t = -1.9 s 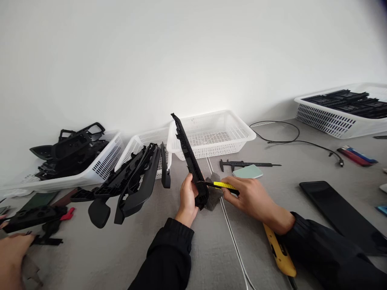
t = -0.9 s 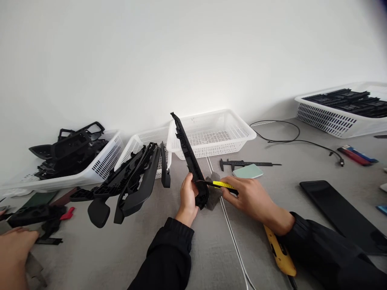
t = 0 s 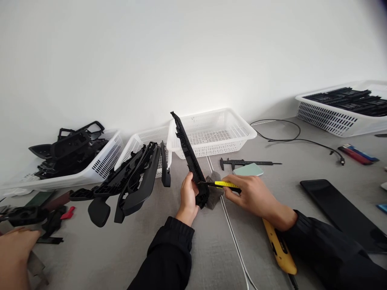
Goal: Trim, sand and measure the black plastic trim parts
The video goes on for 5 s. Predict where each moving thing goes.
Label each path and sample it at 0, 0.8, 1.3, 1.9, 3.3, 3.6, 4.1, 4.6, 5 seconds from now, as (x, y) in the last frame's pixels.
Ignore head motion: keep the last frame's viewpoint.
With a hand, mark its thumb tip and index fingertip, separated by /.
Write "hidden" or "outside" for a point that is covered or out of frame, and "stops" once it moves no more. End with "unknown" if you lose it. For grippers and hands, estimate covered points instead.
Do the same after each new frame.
long black plastic trim part: (191, 159) (197, 159) (200, 158) (200, 158) (199, 158) (199, 158) (197, 156) (199, 152) (199, 151)
yellow utility knife: (224, 185) (232, 187) (233, 184) (233, 182) (228, 195) (229, 187) (231, 178) (231, 181) (233, 184)
left hand: (193, 170)/(199, 174) (197, 171)/(201, 173) (199, 171)/(203, 174) stops
right hand: (227, 186)/(225, 188) (234, 189)/(231, 191) (234, 186)/(231, 187) (235, 185)/(232, 187) (233, 197)/(229, 200) (233, 190)/(230, 193) (231, 180)/(231, 183) (230, 183)/(230, 186) (231, 187)/(234, 191)

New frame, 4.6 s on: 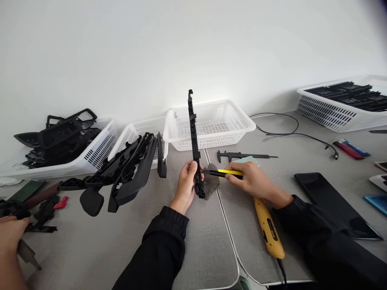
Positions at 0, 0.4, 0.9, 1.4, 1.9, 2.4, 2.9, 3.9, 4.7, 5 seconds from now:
long black plastic trim part: (195, 143) (196, 143) (198, 142) (198, 142) (194, 147) (192, 151) (194, 168) (201, 208) (216, 224) (218, 227)
yellow utility knife: (226, 173) (228, 177) (225, 183) (224, 186) (227, 178) (226, 193) (225, 204) (237, 196) stops
green and white sanding block: (246, 160) (246, 160) (246, 160) (246, 160) (246, 160) (246, 160) (246, 160) (236, 168) (231, 178) (232, 178)
left hand: (197, 161)/(199, 167) (198, 161)/(199, 167) (198, 161)/(199, 167) (196, 160)/(200, 168) (192, 160)/(203, 168) (189, 159)/(200, 163) (194, 160)/(199, 160) (191, 161)/(203, 161) (212, 171)/(214, 173) (217, 174)/(217, 180)
right hand: (226, 175)/(225, 178) (227, 179)/(229, 182) (224, 186)/(229, 190) (224, 187)/(229, 190) (227, 182)/(227, 183) (219, 191)/(227, 192) (216, 193)/(219, 193) (227, 170)/(227, 166) (219, 171)/(234, 179) (218, 172)/(233, 180)

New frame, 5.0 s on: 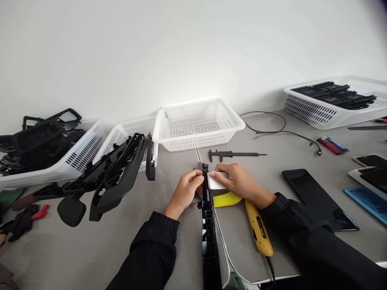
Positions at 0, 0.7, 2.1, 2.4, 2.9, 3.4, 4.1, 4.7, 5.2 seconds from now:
left hand: (207, 175)/(207, 181) (206, 174)/(203, 183) (209, 178)/(209, 170) (207, 176)/(207, 171) stops
right hand: (209, 173)/(223, 180) (209, 175)/(223, 183) (210, 170)/(224, 179) (209, 174)/(224, 182) (208, 175)/(222, 183) (207, 181)/(212, 183) (208, 182)/(213, 184) (210, 175)/(217, 179) (211, 175)/(217, 179)

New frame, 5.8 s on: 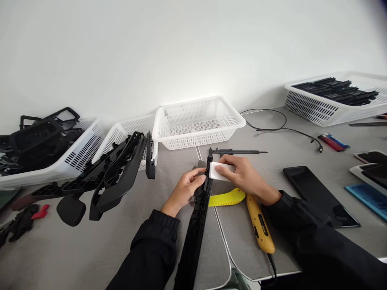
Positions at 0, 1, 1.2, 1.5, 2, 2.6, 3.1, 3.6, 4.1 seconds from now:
green and white sanding block: (221, 172) (222, 174) (221, 171) (222, 173) (220, 179) (218, 177) (217, 183) (215, 188) (217, 182)
right hand: (215, 167)/(219, 172) (215, 168)/(220, 173) (215, 167)/(221, 172) (215, 167)/(222, 173) (213, 172)/(224, 178) (211, 172)/(224, 179) (209, 178)/(222, 183) (208, 182)/(223, 186) (209, 178)/(224, 183)

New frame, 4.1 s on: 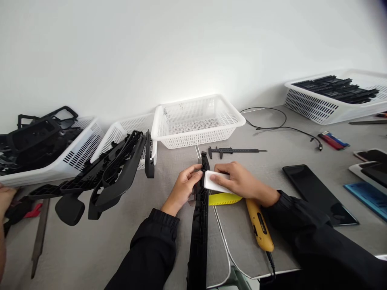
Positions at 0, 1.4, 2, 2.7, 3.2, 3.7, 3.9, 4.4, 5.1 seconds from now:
green and white sanding block: (216, 181) (219, 173) (226, 160) (219, 168) (218, 176) (213, 183) (218, 170) (215, 176) (213, 179)
right hand: (209, 177)/(223, 182) (213, 166)/(228, 175) (220, 154)/(231, 163) (215, 176)/(210, 160) (214, 184)/(212, 169) (210, 192)/(210, 176) (210, 182)/(212, 166) (210, 188)/(210, 171) (208, 192)/(204, 175)

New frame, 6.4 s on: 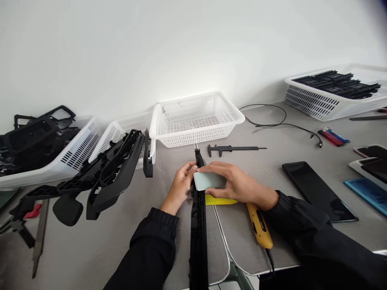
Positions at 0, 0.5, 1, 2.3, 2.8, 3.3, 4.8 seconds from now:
long black plastic trim part: (198, 220) (199, 221) (196, 223) (197, 222) (196, 222) (200, 219) (216, 198)
green and white sanding block: (209, 181) (216, 172) (217, 165) (216, 170) (211, 179) (215, 181) (219, 166)
right hand: (207, 190)/(198, 172) (212, 180)/(207, 166) (211, 173)/(208, 159) (210, 180)/(207, 164) (207, 189)/(204, 171) (213, 194)/(203, 173) (210, 171)/(211, 157)

